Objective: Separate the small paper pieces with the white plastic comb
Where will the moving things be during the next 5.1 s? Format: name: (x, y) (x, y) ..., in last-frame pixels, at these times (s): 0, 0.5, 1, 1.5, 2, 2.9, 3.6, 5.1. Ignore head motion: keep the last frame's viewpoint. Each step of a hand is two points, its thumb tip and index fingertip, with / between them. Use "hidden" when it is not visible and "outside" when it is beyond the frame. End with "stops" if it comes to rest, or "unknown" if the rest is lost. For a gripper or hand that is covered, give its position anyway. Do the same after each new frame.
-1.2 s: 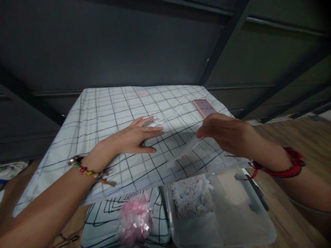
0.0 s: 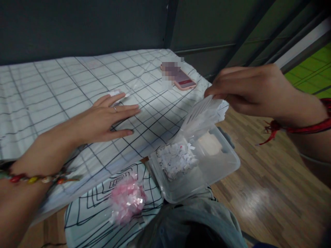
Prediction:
white plastic comb: (204, 116) (132, 73) (107, 76) (108, 84) (104, 91) (122, 92) (105, 80) (111, 91)
small pink paper piece: hidden (100, 112) (100, 112) (100, 112) (106, 118) (114, 123) stops
left hand: (132, 131)/(137, 110) (86, 104)/(86, 90) (81, 108)/(85, 97) (86, 110)/(89, 98) (96, 119)/(89, 97) (95, 115)/(93, 98) (95, 114)/(93, 98) unknown
right hand: (215, 93)/(201, 100) (141, 47)/(134, 56) (114, 51)/(108, 61) (127, 62)/(118, 77) (130, 66)/(118, 81) (144, 74)/(131, 84) (128, 60)/(122, 76) (140, 72)/(126, 83)

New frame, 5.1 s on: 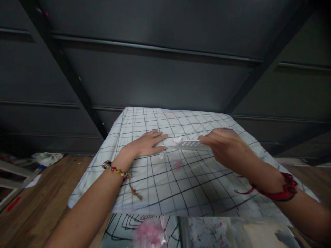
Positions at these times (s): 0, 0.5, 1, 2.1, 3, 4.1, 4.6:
white plastic comb: (188, 144) (195, 152) (193, 162) (203, 171) (220, 168) (230, 160) (221, 166)
small pink paper piece: (178, 164) (178, 164) (183, 171) (194, 182) (215, 196) hidden hidden
right hand: (217, 143)/(201, 144) (220, 148)/(204, 149) (218, 152)/(202, 156) (228, 155)/(214, 161) (239, 158)/(229, 156) (242, 153)/(235, 149) (234, 232)/(223, 230)

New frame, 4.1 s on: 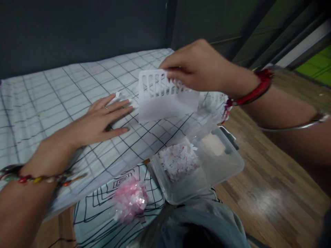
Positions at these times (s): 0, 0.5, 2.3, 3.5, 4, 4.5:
white plastic comb: (167, 96) (160, 106) stops
left hand: (128, 130)/(131, 108) (118, 114)/(117, 92) (166, 167)/(167, 172) (163, 181)/(167, 180) (163, 178)/(167, 178) (173, 171)/(174, 172)
right hand: (164, 77)/(163, 79) (180, 152)/(174, 155) (178, 156)/(177, 157) (192, 162)/(189, 163) (194, 171)/(189, 165) (191, 168)/(187, 162)

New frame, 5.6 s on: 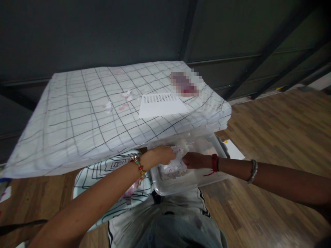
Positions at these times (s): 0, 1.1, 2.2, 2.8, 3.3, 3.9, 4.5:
left hand: (168, 161)/(169, 161) (166, 163)/(169, 163) (174, 166)/(177, 165) (179, 158)/(181, 162) (179, 154)/(178, 158) (167, 152)/(166, 155) (167, 151)/(165, 155)
right hand: (184, 170)/(182, 164) (176, 170)/(175, 165) (190, 163)/(189, 164) (186, 159)/(186, 162) (182, 156)/(183, 159) (171, 172)/(169, 165) (171, 171)/(169, 165)

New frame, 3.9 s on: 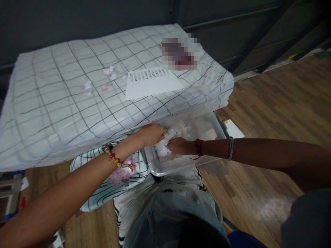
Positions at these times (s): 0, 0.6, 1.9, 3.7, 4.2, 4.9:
left hand: (162, 135)/(161, 139) (162, 135)/(161, 139) (167, 134)/(166, 137) (160, 132)/(161, 135) (161, 131)/(162, 135) (167, 131)/(167, 135)
right hand: (169, 155)/(167, 149) (168, 154)/(166, 149) (172, 140)/(174, 140) (166, 140)/(164, 133) (170, 133)/(172, 136) (172, 128)/(173, 131)

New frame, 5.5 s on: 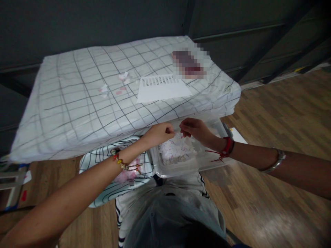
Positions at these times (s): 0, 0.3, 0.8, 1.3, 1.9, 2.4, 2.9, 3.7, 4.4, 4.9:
left hand: (173, 134)/(171, 137) (168, 137)/(168, 140) (168, 136)/(167, 139) (168, 136)/(167, 139) (165, 135)/(165, 138) (168, 136)/(168, 139) (168, 135)/(169, 137) (164, 137)/(165, 141) stops
right hand: (180, 127)/(178, 130) (181, 147)/(176, 149) (176, 156)/(176, 159) (170, 159)/(168, 154) (168, 161)/(167, 156) (176, 151)/(178, 152) (173, 132)/(175, 132) (169, 148)/(170, 145) (171, 149)/(171, 145) (176, 143)/(177, 145)

